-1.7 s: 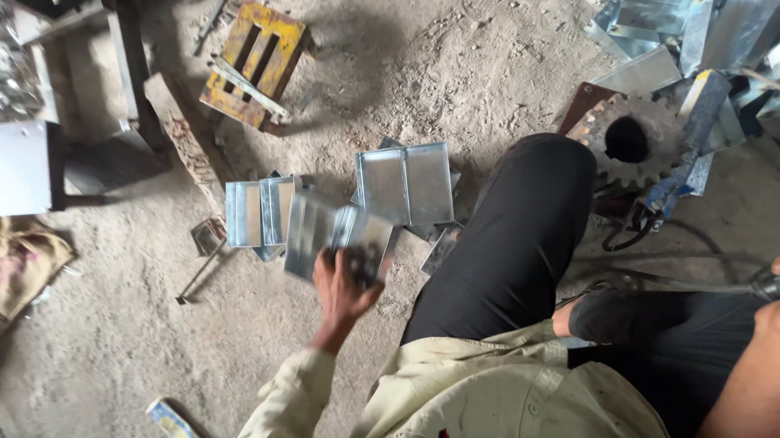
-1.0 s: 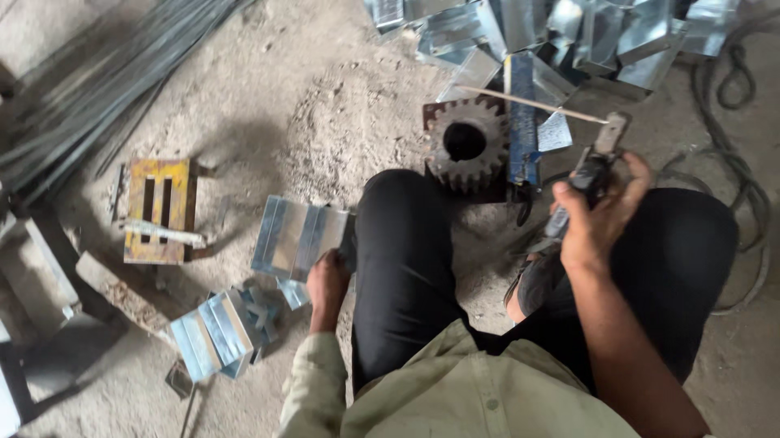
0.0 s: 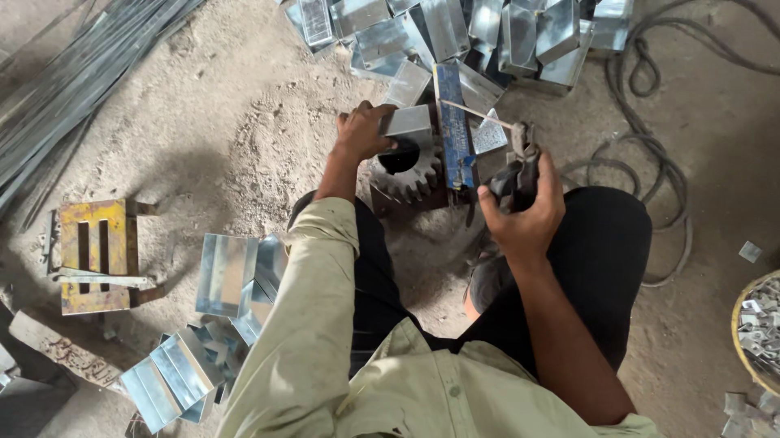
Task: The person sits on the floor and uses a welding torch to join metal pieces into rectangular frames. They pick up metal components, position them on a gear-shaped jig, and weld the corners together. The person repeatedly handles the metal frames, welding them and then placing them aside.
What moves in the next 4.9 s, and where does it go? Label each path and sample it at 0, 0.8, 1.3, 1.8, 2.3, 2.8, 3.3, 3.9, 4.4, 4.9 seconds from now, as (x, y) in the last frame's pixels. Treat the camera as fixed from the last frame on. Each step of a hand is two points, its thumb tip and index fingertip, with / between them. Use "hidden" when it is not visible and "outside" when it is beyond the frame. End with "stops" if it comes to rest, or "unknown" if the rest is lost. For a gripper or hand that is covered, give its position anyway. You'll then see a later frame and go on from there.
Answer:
welding electrode holder with rod: (519, 174) (507, 177) (511, 175) (515, 172) (514, 174) (517, 174) (537, 173) (517, 177) stops
left hand: (396, 149)/(393, 108) (352, 89)/(350, 84) (346, 91)/(345, 84) (348, 91)/(347, 85) (349, 90)/(350, 85) (343, 86)/(338, 77) (400, 143)/(388, 110) (388, 111)/(388, 115) (390, 112)/(393, 115) (370, 113)/(376, 120)
right hand: (485, 186)/(540, 148) (475, 198)/(524, 148) (488, 196)/(539, 150) (481, 196)/(531, 147) (482, 197)/(531, 149) (486, 194)/(532, 148) (499, 190)/(558, 147) (486, 197)/(536, 148) (478, 197)/(527, 147) (482, 194)/(530, 147)

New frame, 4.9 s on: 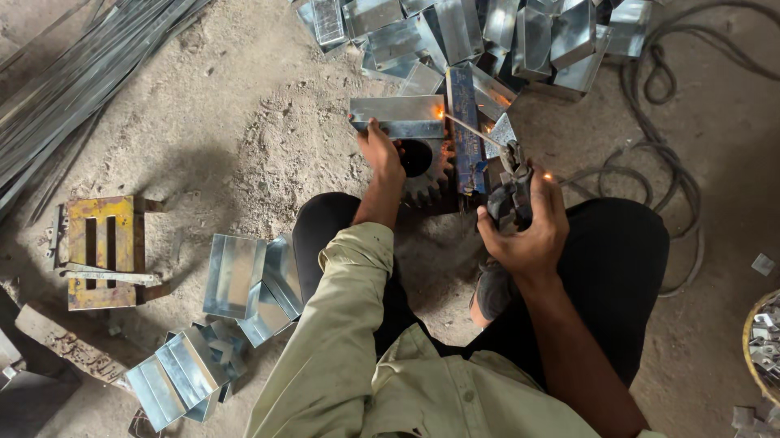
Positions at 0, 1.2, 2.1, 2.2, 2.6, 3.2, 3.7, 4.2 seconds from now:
welding electrode holder with rod: (516, 189) (529, 186) (529, 186) (526, 183) (521, 182) (522, 180) (539, 178) (532, 184)
galvanized sheet metal box: (397, 117) (393, 118) (402, 134) (403, 133) (414, 130) (414, 130) (414, 130) (392, 121)
left hand: (371, 119)/(378, 125) (381, 113)/(375, 112) (412, 118)/(411, 103) (409, 119)/(405, 96) (378, 111)/(378, 88) (367, 99)/(366, 79) (415, 129)/(396, 100) (387, 116)/(383, 113)
right hand: (485, 208)/(534, 161) (495, 203)/(553, 159) (494, 205)/(550, 157) (491, 204)/(548, 156) (486, 203)/(543, 154) (489, 202)/(542, 155) (497, 196)/(559, 153) (494, 203)/(553, 158)

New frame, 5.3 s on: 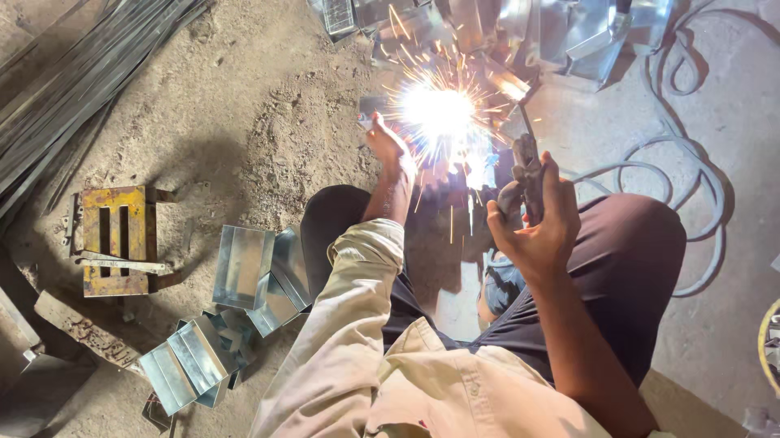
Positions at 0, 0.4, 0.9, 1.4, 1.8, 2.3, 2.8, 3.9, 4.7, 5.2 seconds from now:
welding electrode holder with rod: (526, 180) (545, 175) (548, 178) (558, 182) (533, 176) (550, 178) (545, 183) (544, 177) (537, 177) (553, 178)
galvanized sheet metal box: (405, 116) (407, 111) (371, 116) hidden hidden hidden hidden hidden hidden hidden
galvanized sheet metal box: (244, 266) (244, 266) (244, 266) (244, 266) (244, 266) (223, 274) (232, 227) hidden (416, 130) (416, 130)
left hand: (371, 114)/(377, 121) (371, 112)/(384, 125) (367, 78)/(365, 81) (301, 151)/(284, 130) (315, 279)/(314, 272) (273, 257)/(254, 247) (251, 226)/(247, 218) (375, 81)/(366, 73) (350, 84)/(346, 82) (339, 81)/(331, 77)
right hand: (493, 203)/(547, 152) (506, 194)/(567, 150) (511, 196)/(571, 152) (517, 200)/(578, 156) (500, 195)/(554, 148) (511, 199)/(559, 159) (507, 200)/(564, 154) (508, 195)/(564, 148) (503, 197)/(558, 150) (512, 194)/(574, 152)

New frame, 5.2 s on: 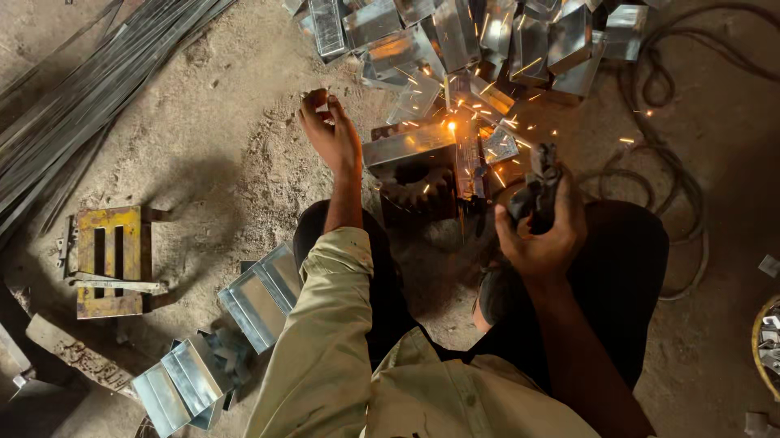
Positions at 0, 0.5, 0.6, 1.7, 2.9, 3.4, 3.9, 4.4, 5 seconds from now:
welding electrode holder with rod: (541, 190) (543, 188) (541, 191) (512, 198) (536, 190) (540, 190) (530, 188) stops
galvanized sheet metal box: (408, 144) (416, 134) (393, 92) (406, 129) (406, 133) (398, 128) (409, 142) (420, 141) (420, 141)
left hand: (332, 96)/(326, 93) (421, 150)/(403, 122) (407, 122)/(397, 120) (337, 135)/(335, 137) (390, 124)/(395, 126) (400, 138)/(411, 127) (416, 123)/(417, 112) (382, 109)/(384, 97) (383, 106)/(384, 93)
right hand: (502, 205)/(560, 164) (505, 207)/(564, 163) (502, 209)/(560, 164) (488, 220)/(534, 169) (501, 210)/(557, 162) (503, 210)/(559, 163) (495, 209)/(547, 160) stops

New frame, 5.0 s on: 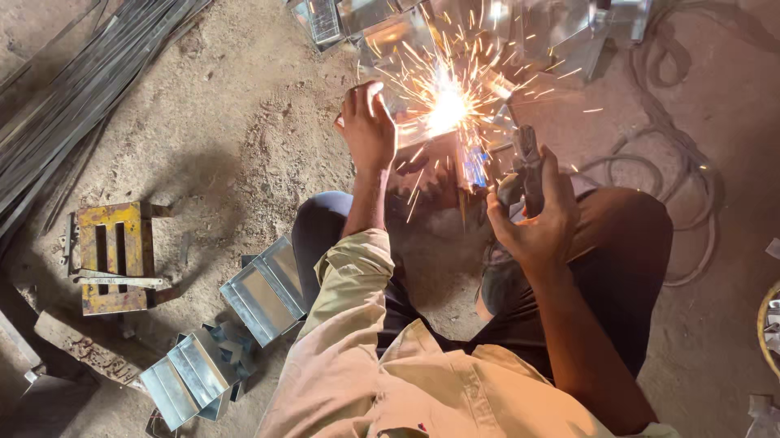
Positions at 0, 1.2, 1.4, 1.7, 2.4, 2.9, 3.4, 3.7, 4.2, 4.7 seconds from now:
welding electrode holder with rod: (528, 174) (577, 170) (577, 168) (577, 169) (520, 190) (515, 186) (512, 186) (514, 188) (514, 185) (604, 171)
galvanized sheet metal box: (416, 129) (439, 94) (440, 101) (410, 97) (399, 125) stops
left hand: (377, 97)/(377, 83) (421, 127)/(405, 99) (420, 130)/(405, 101) (409, 132)/(387, 117) (396, 124)/(388, 124) (382, 138)/(378, 138) (364, 143)/(361, 140) (366, 144)/(365, 138) (368, 144)/(366, 139) (384, 122)/(385, 125)
right hand: (494, 196)/(545, 146) (530, 182)/(605, 139) (528, 180)/(602, 143) (528, 182)/(601, 143) (493, 210)/(541, 159) (492, 208)/(535, 158) (486, 207)/(531, 155) (491, 206)/(529, 160) (494, 202)/(518, 173) (549, 177)/(624, 150)

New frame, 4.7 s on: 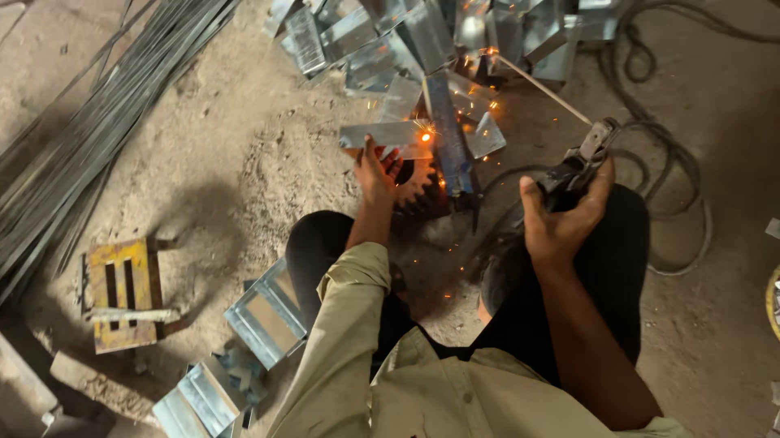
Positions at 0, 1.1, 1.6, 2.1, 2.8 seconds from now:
welding electrode holder with rod: (575, 170) (562, 179) (535, 178) (504, 190) (488, 194)
galvanized sheet metal box: (284, 291) (275, 304) (287, 295) (284, 115) (386, 152)
left hand: (368, 140)/(370, 142) (287, 295)/(280, 289) (305, 284)/(301, 283) (286, 135)/(282, 129) (367, 123)/(364, 125)
right hand: (523, 181)/(592, 149) (524, 187)/(587, 162) (501, 193)/(553, 160) (465, 205)/(508, 175) (456, 211)/(492, 175)

